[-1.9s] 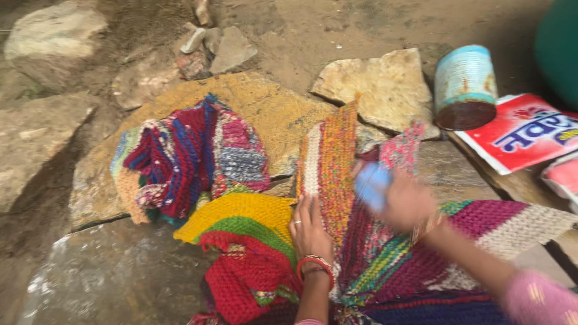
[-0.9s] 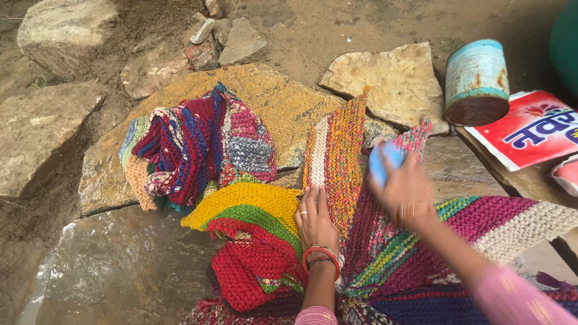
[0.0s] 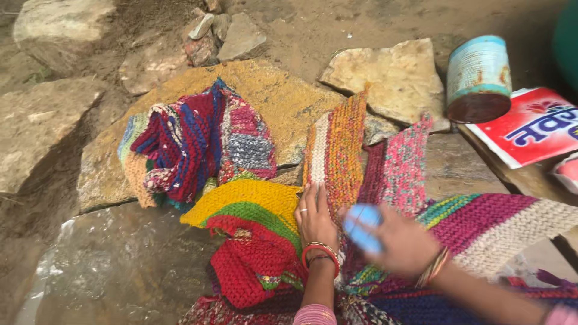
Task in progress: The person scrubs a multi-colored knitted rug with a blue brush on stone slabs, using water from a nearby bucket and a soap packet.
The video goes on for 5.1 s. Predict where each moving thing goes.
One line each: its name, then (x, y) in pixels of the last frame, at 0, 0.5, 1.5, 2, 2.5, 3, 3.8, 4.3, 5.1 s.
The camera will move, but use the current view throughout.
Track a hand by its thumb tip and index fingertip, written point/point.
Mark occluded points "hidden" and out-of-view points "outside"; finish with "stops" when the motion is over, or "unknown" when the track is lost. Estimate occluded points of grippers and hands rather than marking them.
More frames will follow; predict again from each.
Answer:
blue scrub brush: (363, 227) (368, 185) (389, 222) (355, 135) (368, 221) (362, 174) (360, 193) (347, 132) (340, 126)
left hand: (334, 208)/(321, 185) (323, 212)/(320, 184) (384, 248)/(400, 197) (366, 148)/(355, 115) (378, 243)/(380, 200) (374, 189)/(364, 151) (373, 210)/(361, 169) (362, 140)/(343, 111) (356, 129)/(334, 106)
right hand: (367, 255)/(347, 216) (361, 202)/(362, 166) (428, 213)/(421, 183) (394, 188)/(400, 163) (394, 189)/(400, 163) (394, 186)/(402, 160) (392, 186)/(399, 160) (381, 186)/(387, 159) (381, 184)/(386, 159)

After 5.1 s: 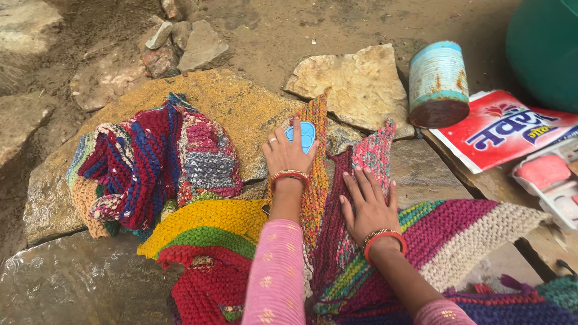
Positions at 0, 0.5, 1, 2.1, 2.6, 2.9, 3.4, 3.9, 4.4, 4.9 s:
blue scrub brush: (301, 138) (309, 211) (316, 244) (285, 134) (306, 256) (279, 131) (319, 218) (322, 194) (311, 119) (314, 194)
left hand: (317, 141)/(293, 117) (323, 219)/(311, 180) (331, 257)/(313, 215) (300, 130)/(269, 117) (329, 261)/(296, 223) (296, 131)/(264, 113) (332, 233)/(317, 191) (335, 203)/(315, 168) (326, 126)/(308, 98) (323, 210)/(312, 172)

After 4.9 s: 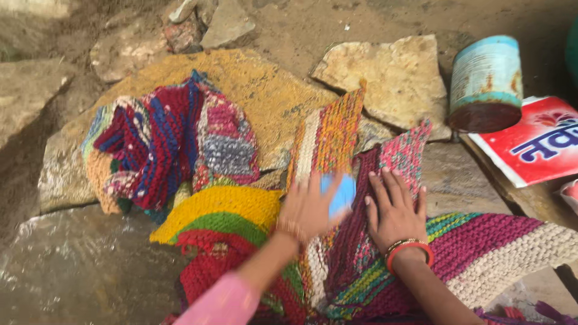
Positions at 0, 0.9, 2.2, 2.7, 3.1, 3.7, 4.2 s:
blue scrub brush: (337, 194) (309, 189) (357, 220) (348, 144) (363, 210) (356, 243) (355, 166)
star-shaped multicolored knitted rug: (348, 255) (355, 283) (361, 288) (367, 281) stops
left hand: (345, 211)/(337, 171) (330, 198)/(296, 164) (374, 239)/(351, 194) (369, 152)/(346, 120) (377, 225)/(363, 183) (370, 250)/(355, 205) (373, 178)/(351, 141)
right hand: (368, 202)/(373, 174) (313, 300)/(318, 249) (375, 317)/(365, 302) (385, 276)/(383, 242) (376, 240)/(388, 219) (380, 237)/(390, 206) (381, 239)/(390, 205)

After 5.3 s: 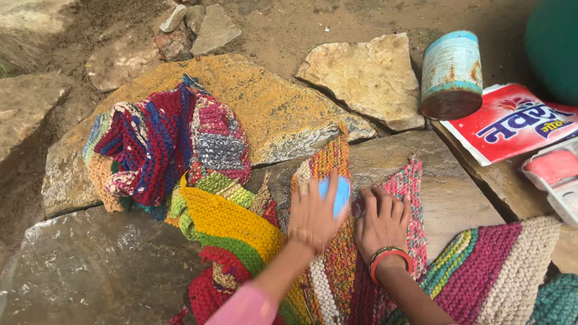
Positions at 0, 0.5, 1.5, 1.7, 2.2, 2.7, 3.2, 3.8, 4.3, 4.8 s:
blue scrub brush: (333, 196) (341, 202) (336, 233) (331, 158) (338, 259) (331, 169) (315, 173) (334, 256) (337, 184) (340, 133)
left hand: (348, 204)/(331, 169) (357, 215)/(337, 180) (354, 242)/(332, 205) (347, 165)/(324, 135) (355, 272)/(336, 228) (351, 170)/(322, 144) (328, 184)/(310, 162) (353, 270)/(334, 228) (351, 188)/(332, 160) (356, 137)/(339, 109)
right hand: (363, 217)/(366, 189) (359, 214)/(365, 184) (358, 216)/(360, 186) (360, 217)/(360, 184) (360, 214)/(361, 186) (356, 201)/(354, 168) (313, 183)/(297, 157) (357, 206)/(359, 179) (361, 204)/(363, 177) (367, 202)/(367, 173)

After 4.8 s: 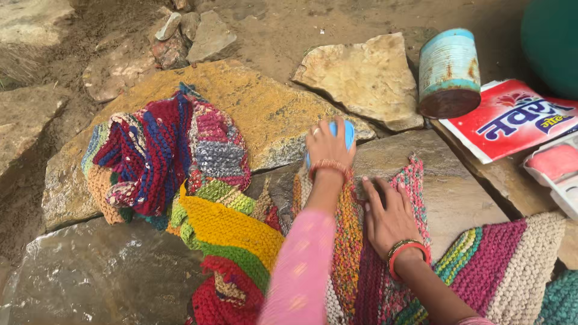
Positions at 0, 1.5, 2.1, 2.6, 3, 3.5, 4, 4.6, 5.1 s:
blue scrub brush: (337, 138) (305, 157) (308, 177) (362, 323) (327, 150) (353, 267) (349, 227) (257, 260) (290, 226)
star-shaped multicolored knitted rug: (359, 265) (359, 265) (359, 265) (359, 265) (359, 265) (359, 265) (359, 265) (382, 292) (377, 305)
left hand: (353, 141)/(334, 114) (323, 153)/(291, 142) (326, 176)/(293, 158) (378, 318)/(355, 272) (343, 154)/(317, 133) (364, 279)/(345, 240) (365, 236)/(342, 204) (274, 267)/(240, 230) (309, 240)/(273, 219)
right hand: (368, 208)/(366, 178) (367, 209)/(366, 182) (367, 211)/(365, 185) (368, 211)/(365, 184) (367, 212)/(365, 186) (374, 213)/(369, 186) (370, 208)/(374, 191) (458, 227)/(476, 207) (379, 220)/(382, 188)

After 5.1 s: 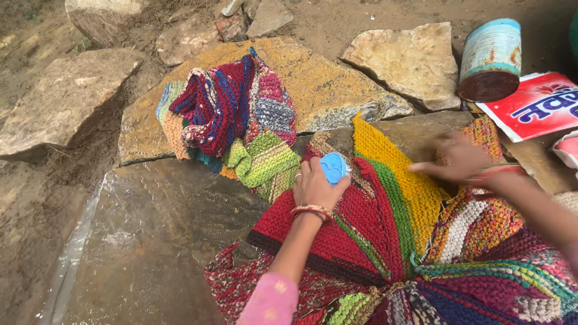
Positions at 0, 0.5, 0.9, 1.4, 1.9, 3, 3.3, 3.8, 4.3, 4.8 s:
blue scrub brush: (333, 169) (337, 187) (413, 203) (411, 131) (399, 112) (418, 212) (382, 125) (404, 210) (408, 162) (393, 131)
star-shaped multicolored knitted rug: (402, 248) (406, 247) (419, 226) stops
left hand: (349, 181)/(319, 163) (352, 201)/(326, 167) (428, 220)/(422, 182) (429, 140)/(420, 102) (419, 113)/(403, 86) (435, 229)/(434, 183) (399, 122)/(386, 93) (428, 221)/(420, 178) (432, 173)/(424, 134) (415, 132)/(400, 101)
right hand: (414, 173)/(419, 151) (409, 145)/(419, 118) (453, 151)/(456, 142) (459, 165)/(476, 137) (453, 163)/(473, 138) (456, 168)/(476, 143) stops

